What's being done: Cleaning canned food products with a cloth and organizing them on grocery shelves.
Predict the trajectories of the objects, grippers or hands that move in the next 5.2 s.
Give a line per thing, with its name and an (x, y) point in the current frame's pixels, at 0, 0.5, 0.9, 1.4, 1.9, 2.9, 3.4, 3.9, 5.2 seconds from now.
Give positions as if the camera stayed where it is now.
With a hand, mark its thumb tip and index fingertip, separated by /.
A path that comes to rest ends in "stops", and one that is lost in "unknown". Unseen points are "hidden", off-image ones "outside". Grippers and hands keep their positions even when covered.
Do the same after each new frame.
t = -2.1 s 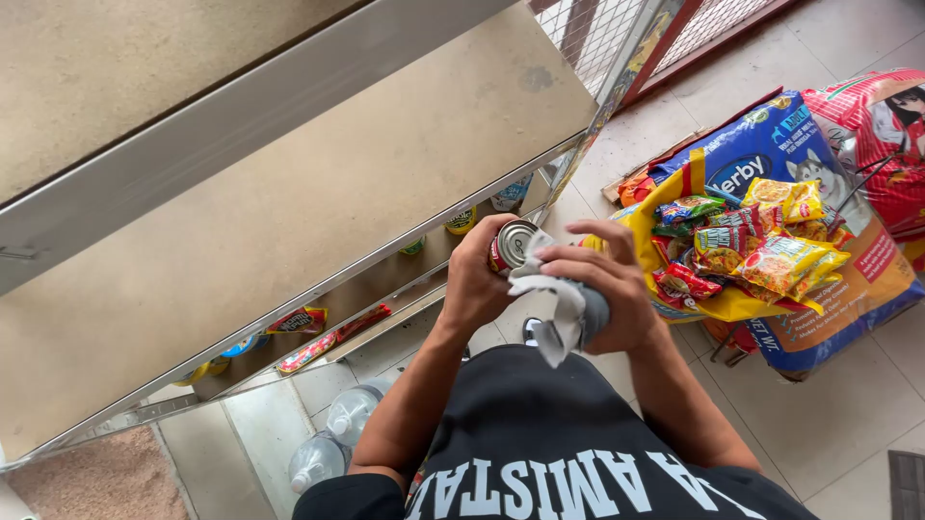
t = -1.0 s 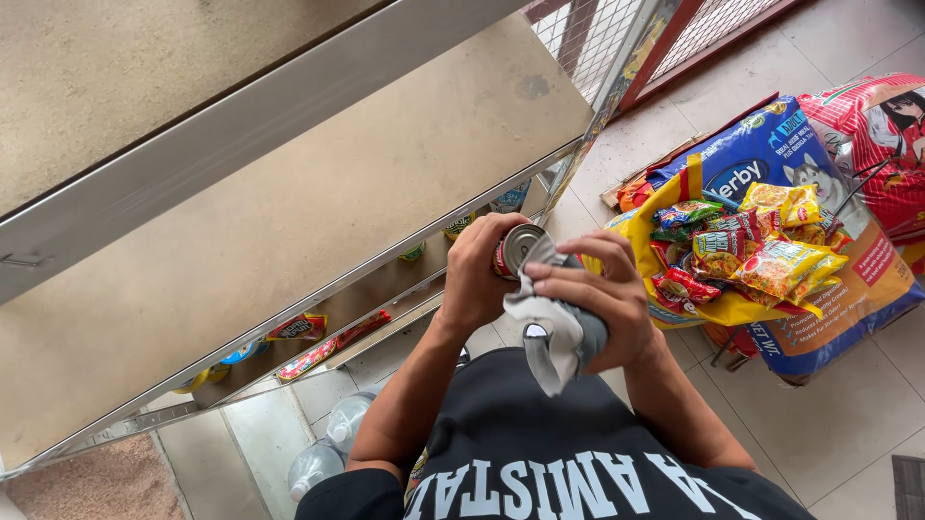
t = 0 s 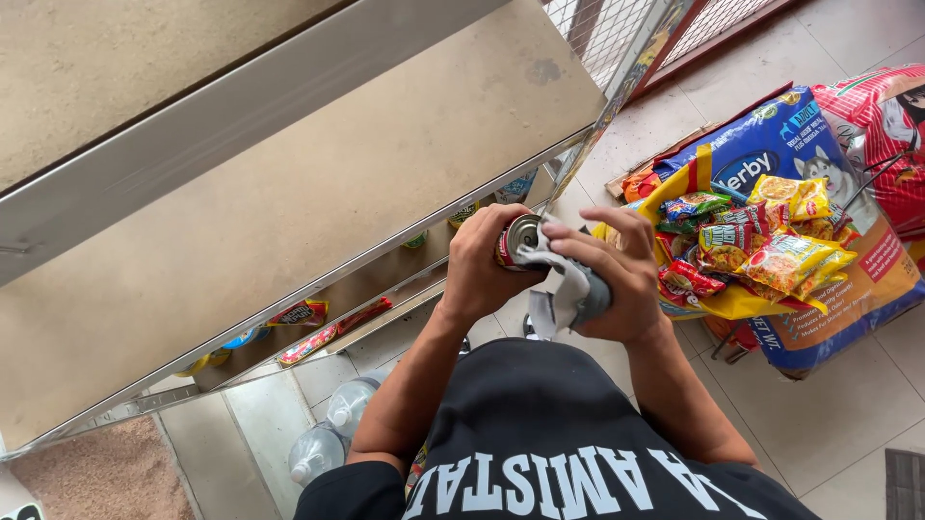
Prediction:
red beef loaf can: (520, 243) (519, 248) (521, 258) (523, 259) (522, 262) (521, 269) (522, 277) (501, 259) (524, 254)
gray and white cleaning cloth: (567, 286) (538, 278) (549, 279) (548, 292) (567, 305) (552, 332) (567, 313) (609, 283) (553, 312)
left hand: (551, 262)/(533, 213) (548, 271)/(539, 219) (552, 282)/(547, 225) (553, 281)/(546, 225) (556, 291)/(542, 234) (553, 301)/(541, 244) (551, 309)/(545, 251) (533, 276)/(513, 224) (541, 289)/(537, 234)
right hand: (545, 289)/(547, 245) (527, 295)/(525, 246) (529, 295)/(531, 243) (523, 319)/(529, 261) (540, 313)/(548, 265) (533, 355)/(524, 301) (545, 315)/(548, 277) (580, 298)/(601, 291) (514, 342)/(536, 274)

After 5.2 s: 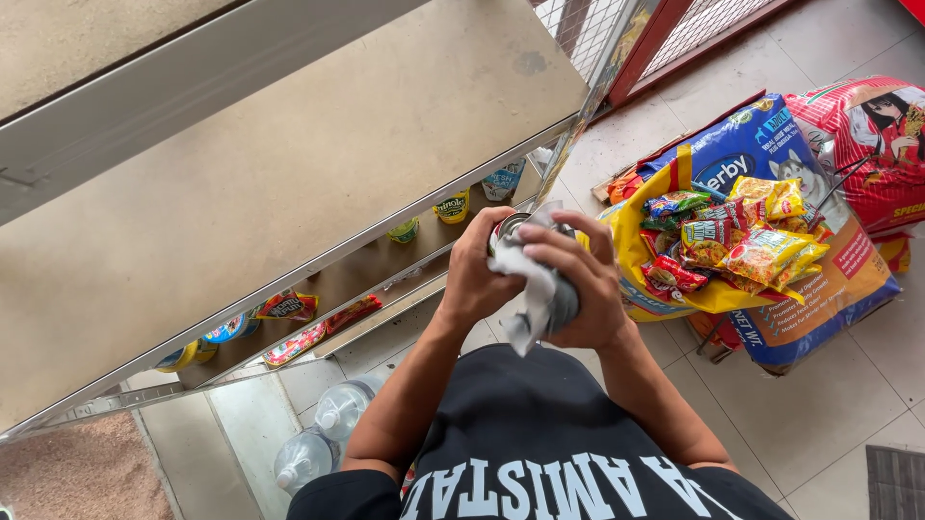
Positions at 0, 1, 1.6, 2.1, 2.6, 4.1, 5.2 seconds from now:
red beef loaf can: (510, 237) (531, 258) (516, 260) (519, 267) (519, 281) (517, 266) (539, 268)
gray and white cleaning cloth: (538, 289) (570, 290) (543, 320) (573, 310) (555, 303) (563, 297) (580, 309)
left hand: (527, 271)/(522, 217) (562, 289)/(544, 232) (543, 286)/(532, 237) (545, 297)/(528, 244) (559, 307)/(547, 261) (551, 301)/(539, 244) (575, 304)/(566, 251)
right hand: (500, 320)/(520, 252) (533, 294)/(552, 256) (515, 344)/(519, 296) (540, 339)/(553, 280) (514, 325)/(533, 271) (530, 321)/(539, 264) (548, 332)/(554, 288)

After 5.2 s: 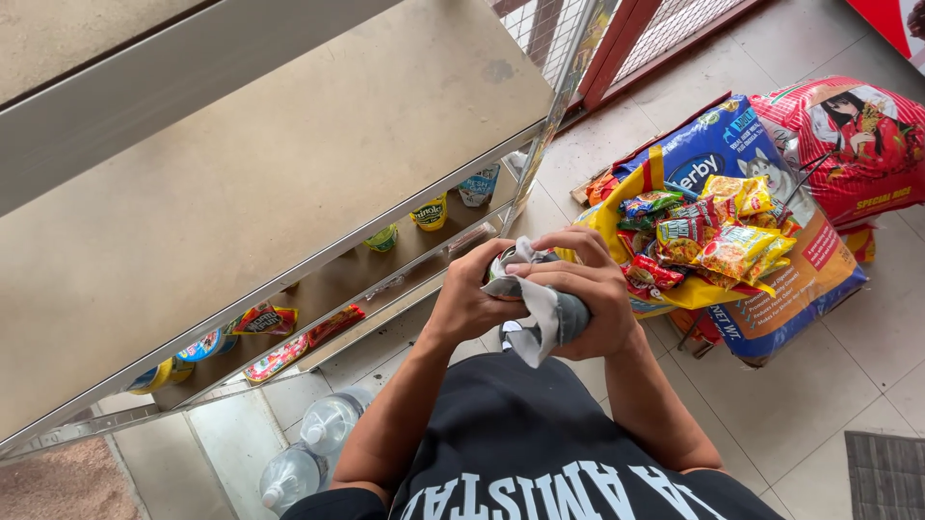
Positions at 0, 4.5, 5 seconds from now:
red beef loaf can: (506, 270) outside outside
left hand: (542, 305)/(532, 253) outside outside

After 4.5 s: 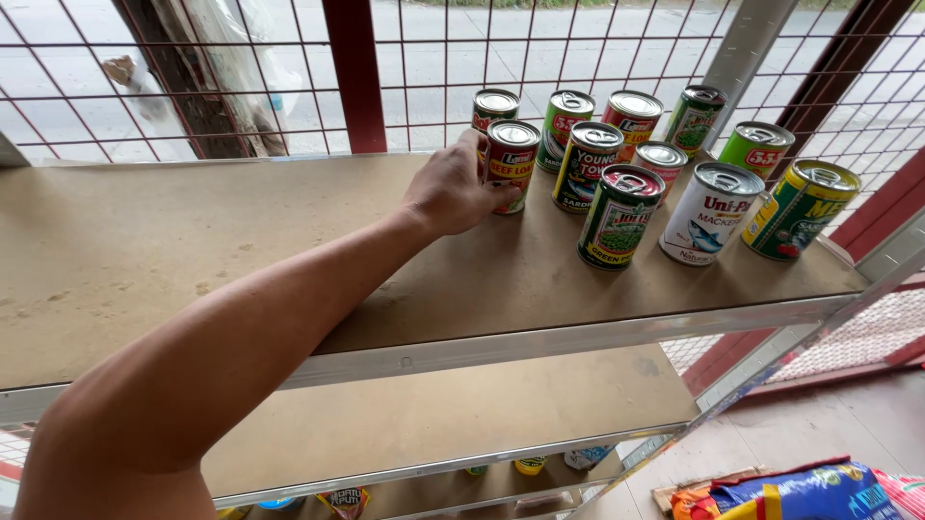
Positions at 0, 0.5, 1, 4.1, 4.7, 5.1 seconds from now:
red beef loaf can: (507, 168) (497, 158) (442, 259) hidden hidden hidden
left hand: (516, 193)/(493, 151) (503, 196)/(475, 141) (532, 519)/(502, 433) outside outside outside

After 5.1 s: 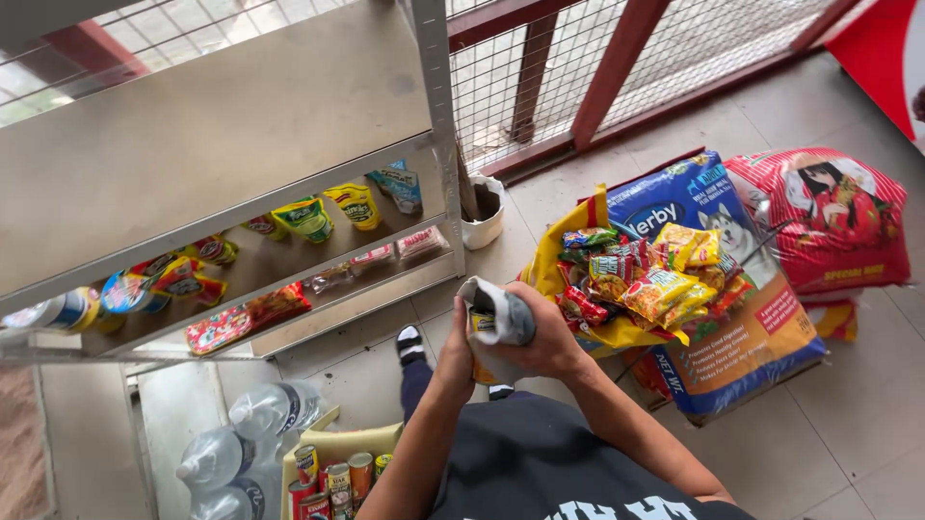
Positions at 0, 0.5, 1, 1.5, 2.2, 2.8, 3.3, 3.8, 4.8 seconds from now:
gray and white cleaning cloth: (499, 318) (435, 289) (350, 316) (391, 304) (426, 288) (440, 284) (442, 281) (437, 278) (407, 301)
yellow labeled can: (484, 347) (409, 328) (350, 323) (371, 318) (411, 300) (413, 314) (415, 314) (413, 315) (400, 320)
left hand: (451, 292)/(502, 311) (397, 271)/(438, 319) (349, 289)/(377, 311) (366, 277)/(399, 302) (400, 271)/(434, 280) (410, 275)/(431, 280) (406, 275)/(429, 284) (397, 273)/(432, 287) (396, 287)/(412, 289)
right hand: (478, 353)/(490, 297) (403, 314)/(427, 271) (312, 364)/(358, 274) (360, 336)/(389, 271) (396, 348)/(418, 246) (424, 306)/(436, 256) (417, 309)/(436, 256) (417, 299)/(431, 249) (384, 357)/(394, 258)

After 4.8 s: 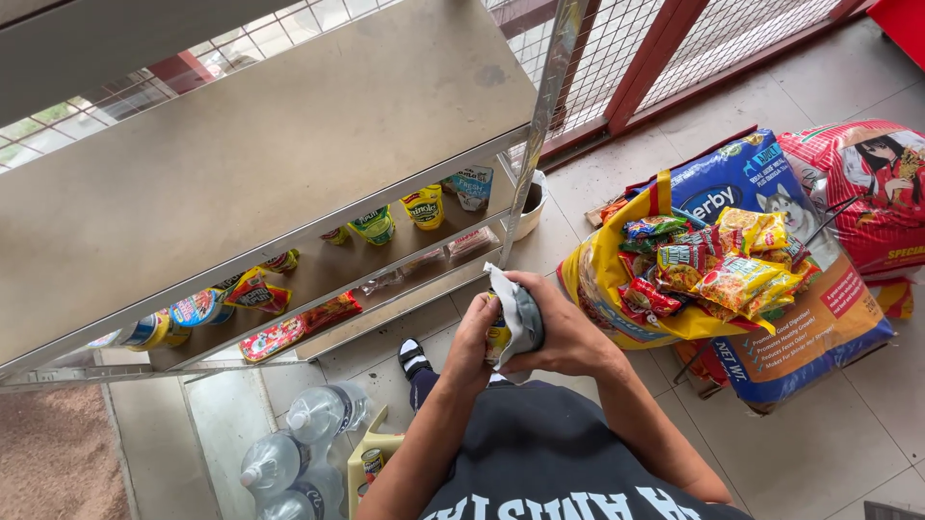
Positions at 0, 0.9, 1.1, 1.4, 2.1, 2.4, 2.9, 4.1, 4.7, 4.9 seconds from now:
gray and white cleaning cloth: (516, 318) (519, 302) (524, 298) (528, 292) (529, 298) (530, 301) (538, 296) (526, 318) (535, 293) (524, 299)
yellow labeled can: (496, 334) (495, 328) (497, 322) (500, 328) (501, 320) (501, 318) (500, 320) (503, 322) (501, 317) (503, 304)
left hand: (491, 301)/(503, 301) (486, 289)/(503, 298) (480, 286)/(509, 299) (488, 288)/(504, 292) (488, 288)/(499, 288) (488, 287)/(501, 284) (493, 295)/(504, 288) (489, 293)/(513, 294) (487, 278)/(511, 290) (499, 279)/(502, 276)
right hand: (497, 376)/(498, 274) (501, 335)/(505, 263) (500, 332)/(515, 250) (498, 314)/(534, 249) (502, 326)/(516, 260) (504, 332)/(519, 263) (505, 323)/(528, 258) (507, 358)/(509, 270) (504, 313)/(528, 254) (498, 347)/(513, 254)

